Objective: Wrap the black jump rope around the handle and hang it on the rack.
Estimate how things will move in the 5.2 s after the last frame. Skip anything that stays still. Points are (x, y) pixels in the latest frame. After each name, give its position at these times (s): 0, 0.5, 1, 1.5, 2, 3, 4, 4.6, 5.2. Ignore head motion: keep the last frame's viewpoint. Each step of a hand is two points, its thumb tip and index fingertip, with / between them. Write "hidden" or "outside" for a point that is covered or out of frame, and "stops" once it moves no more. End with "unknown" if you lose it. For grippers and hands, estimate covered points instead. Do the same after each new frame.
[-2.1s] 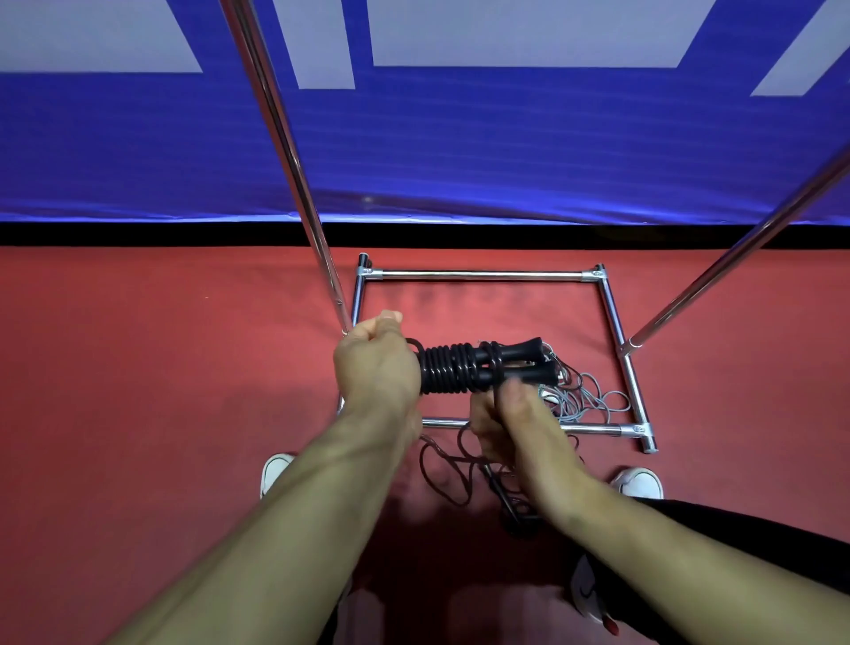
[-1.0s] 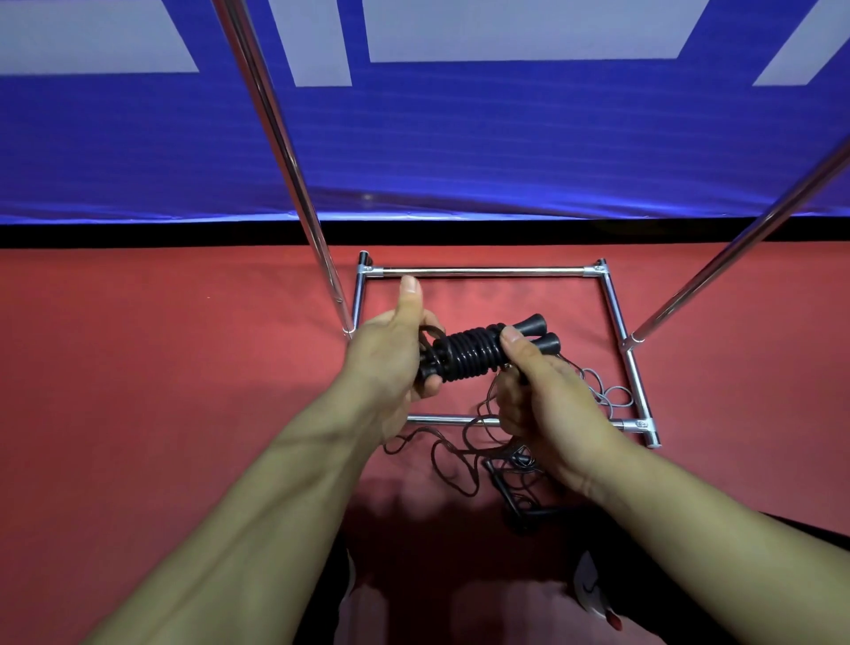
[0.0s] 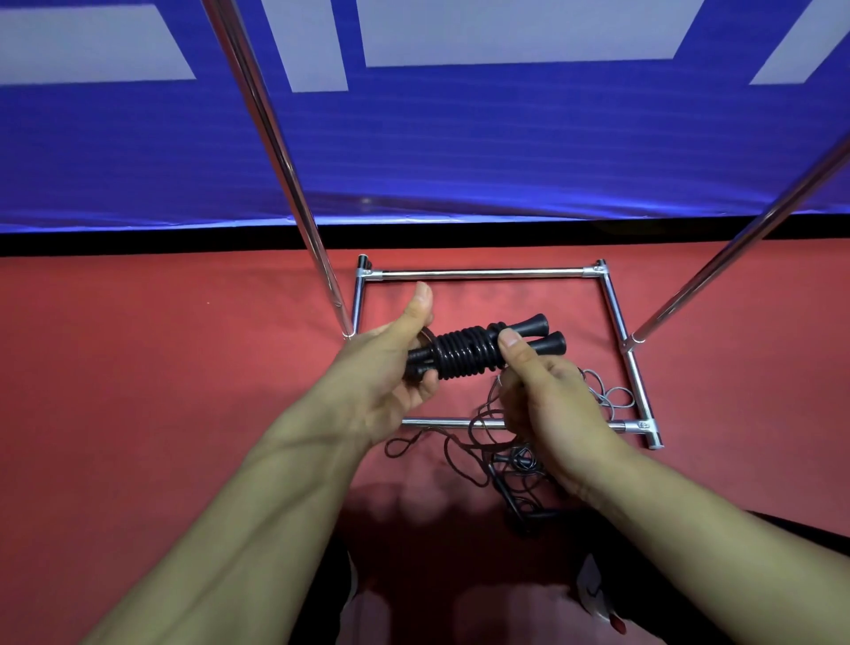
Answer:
left hand: (437, 285)/(439, 321) (430, 305)/(440, 313) (407, 279)/(409, 339) (410, 287)/(417, 339) (411, 281)/(420, 319) (414, 274)/(421, 354) (444, 292)/(421, 338) (405, 289)/(440, 309) (384, 277)/(416, 309)
right hand: (502, 331)/(529, 402) (514, 324)/(540, 395) (510, 334)/(531, 408) (506, 333)/(506, 306) (494, 334)/(517, 370) (491, 345)/(530, 408) (489, 338)/(534, 399) (484, 352)/(524, 401) (482, 368)/(479, 419)

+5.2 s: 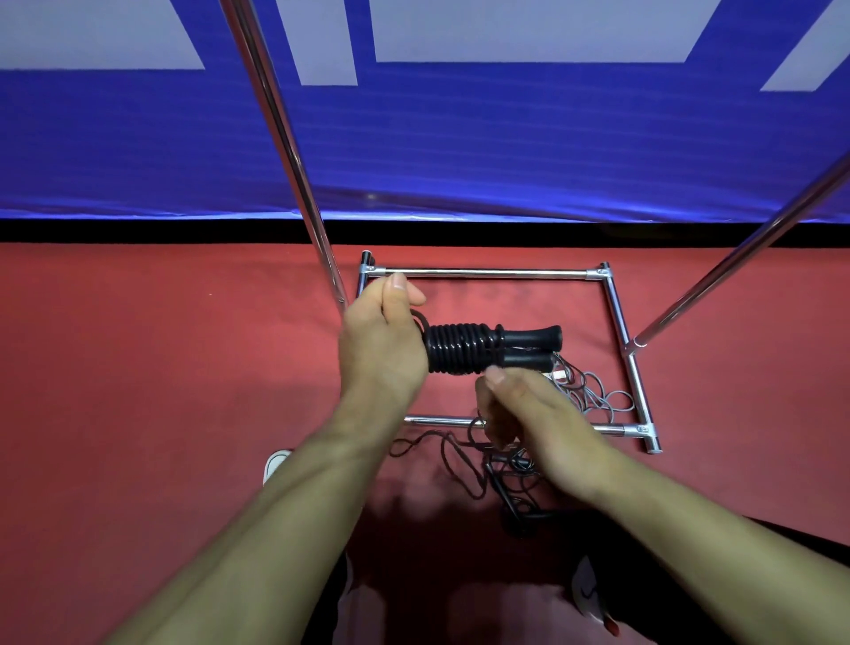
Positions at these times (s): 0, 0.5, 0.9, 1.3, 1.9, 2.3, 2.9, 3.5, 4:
black jump rope with two handles: (465, 348) (453, 353) (448, 372) (459, 414) (433, 343) (439, 354) (449, 358) (451, 360) (460, 404)
left hand: (390, 274)/(422, 306) (398, 298)/(421, 327) (398, 302)/(419, 335) (440, 335)/(441, 378) (358, 280)/(387, 308) (367, 291)/(395, 317) (386, 300)/(411, 327) (389, 291)/(413, 324) (427, 326)/(432, 372)
right hand: (487, 367)/(482, 418) (488, 396)/(464, 403) (486, 421)/(471, 425) (513, 350)/(505, 345) (493, 395)/(493, 377) (485, 374)/(461, 391) (523, 336)/(469, 348) (462, 393)/(468, 426) (500, 365)/(491, 345)

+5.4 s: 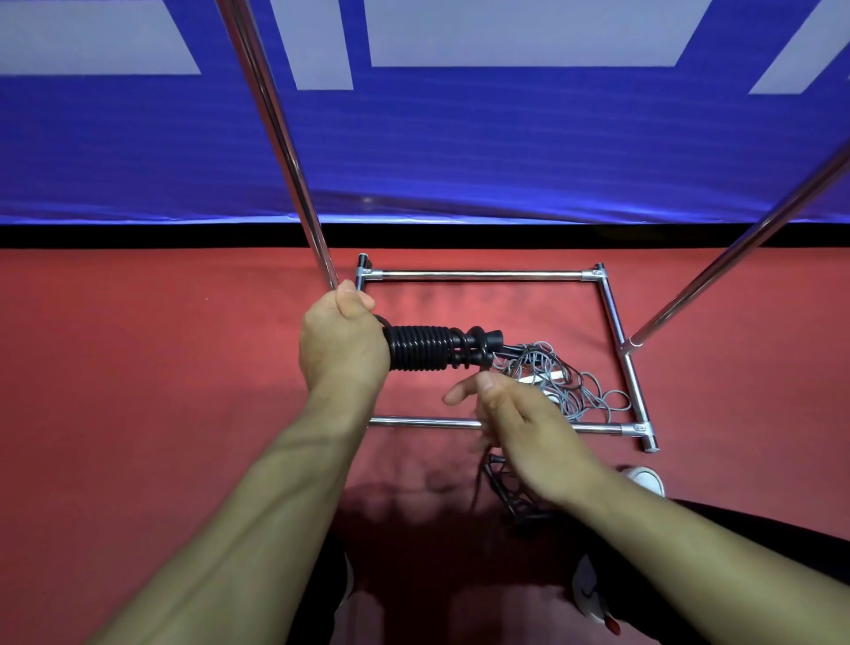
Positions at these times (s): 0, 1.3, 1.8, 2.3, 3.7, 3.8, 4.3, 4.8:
black jump rope with two handles: (421, 347) (427, 355) (435, 335) (431, 338) (422, 337) (425, 341) (445, 341) (441, 333)
left hand: (344, 279)/(375, 311) (355, 281)/(384, 318) (348, 274)/(382, 300) (346, 273)/(380, 296) (335, 280)/(370, 309) (339, 284)/(373, 311) (365, 294)/(395, 324) (355, 265)/(390, 293)
right hand: (479, 375)/(449, 405) (464, 385)/(449, 403) (497, 336)/(524, 343) (494, 333)/(512, 349) (479, 359)/(505, 352) (477, 348)/(495, 348) (504, 314)/(477, 353) (483, 322)/(489, 407)

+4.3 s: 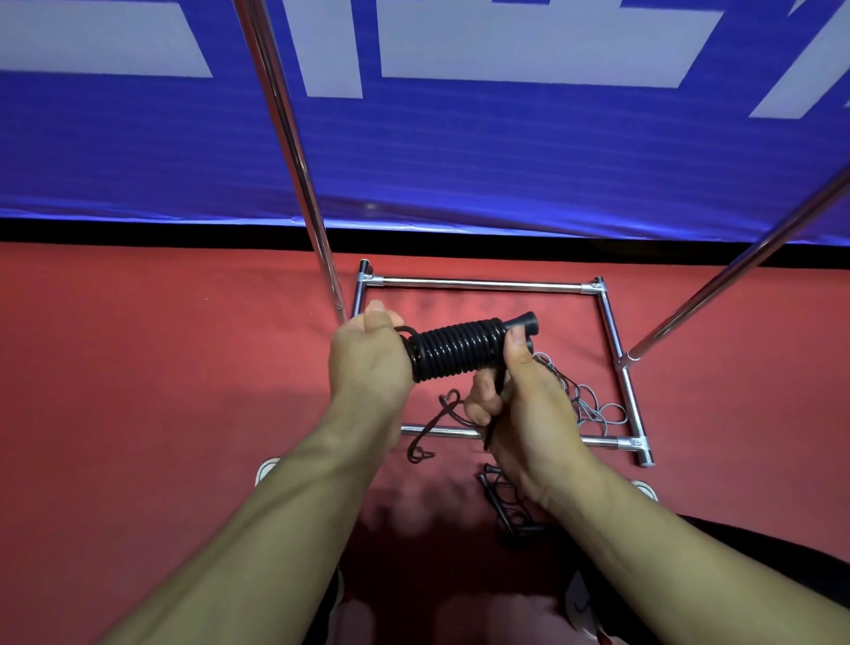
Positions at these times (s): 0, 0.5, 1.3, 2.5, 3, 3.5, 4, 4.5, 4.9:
black jump rope with two handles: (449, 350) (445, 342) (403, 326) (415, 354) (407, 351) (422, 360) (423, 358) (418, 370) (415, 397)
left hand: (371, 301)/(399, 331) (363, 271)/(396, 300) (314, 265)/(352, 293) (333, 277)/(362, 310) (325, 282)/(356, 317) (347, 301)/(373, 326) (343, 288)/(377, 324) (358, 289)/(379, 330) (369, 315)/(377, 358)
right hand: (509, 325)/(481, 363) (489, 332)/(492, 417) (449, 430)/(459, 441) (461, 406)/(475, 401) (461, 377)/(436, 400) (490, 349)/(460, 370) (473, 372)/(464, 421) (444, 426)/(439, 446) (489, 415)/(470, 421)

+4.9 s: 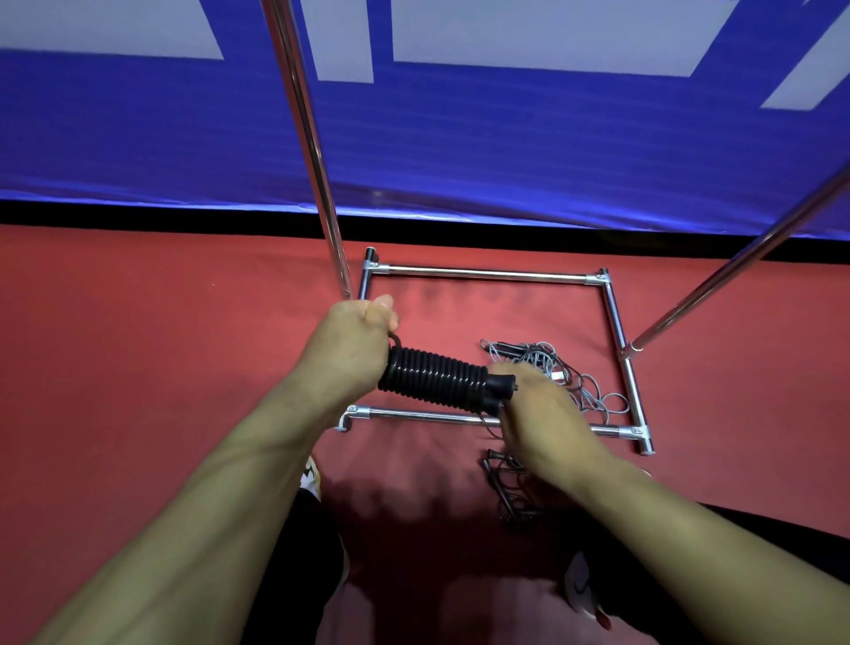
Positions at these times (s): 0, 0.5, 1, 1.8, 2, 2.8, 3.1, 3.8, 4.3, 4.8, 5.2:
black jump rope with two handles: (428, 376) (431, 367) (427, 343) (415, 334) (420, 338) (450, 342) (458, 341) (455, 372) (416, 343) (404, 338) (411, 341)
left hand: (384, 296)/(392, 337) (375, 280)/(383, 314) (340, 265)/(373, 298) (322, 264)/(359, 294) (330, 269)/(365, 300) (356, 276)/(393, 293) (368, 274)/(404, 297) (404, 277)/(420, 315) (353, 286)/(370, 302) (326, 278)/(351, 299) (339, 281)/(361, 302)
right hand: (500, 395)/(481, 401) (513, 374)/(505, 372) (452, 397)/(471, 398) (467, 373)/(452, 383) (459, 375)/(455, 378) (504, 317)/(498, 364) (507, 317)/(495, 378) (456, 440)/(436, 450) (476, 406)/(460, 429) (486, 394)/(452, 406) (468, 408)/(448, 410)

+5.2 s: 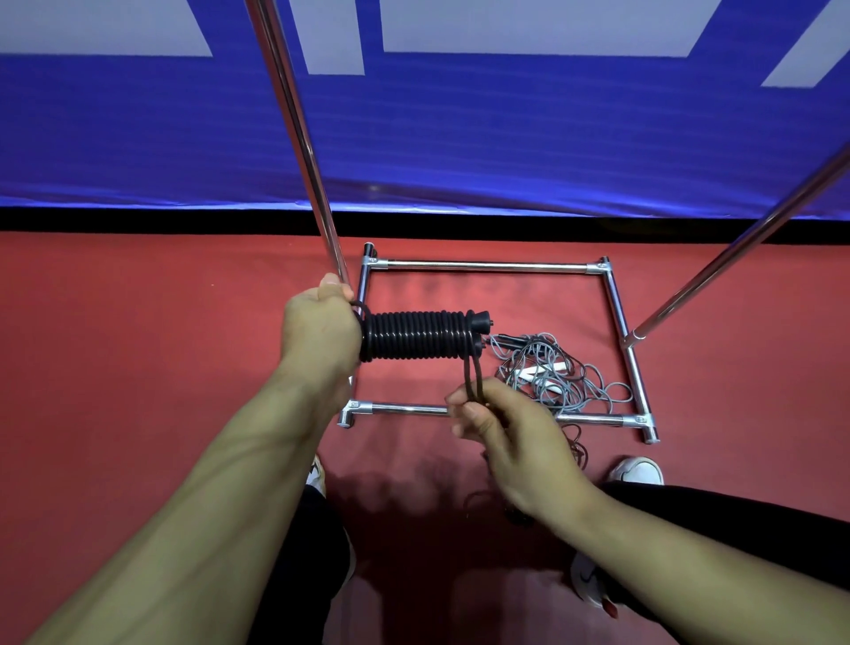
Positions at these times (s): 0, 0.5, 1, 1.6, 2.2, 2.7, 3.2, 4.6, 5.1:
black jump rope with two handles: (406, 334) (453, 415) (457, 385) (440, 327) (459, 343) (425, 316) (422, 314) (505, 451) (631, 413)
left hand: (332, 276)/(355, 296) (434, 324)/(426, 365) (408, 306)/(414, 330) (363, 276)/(390, 303) (387, 278)/(409, 305) (338, 272)/(369, 293) (333, 275)/(364, 291) (486, 338)/(478, 373) (496, 289)/(536, 337)
right hand: (466, 400)/(445, 402) (479, 377)/(471, 367) (510, 416)/(530, 394) (484, 410)/(455, 412) (457, 418)/(445, 439) (459, 403)/(452, 429) (495, 375)/(486, 405) (537, 397)/(529, 396) (588, 528)/(633, 547)

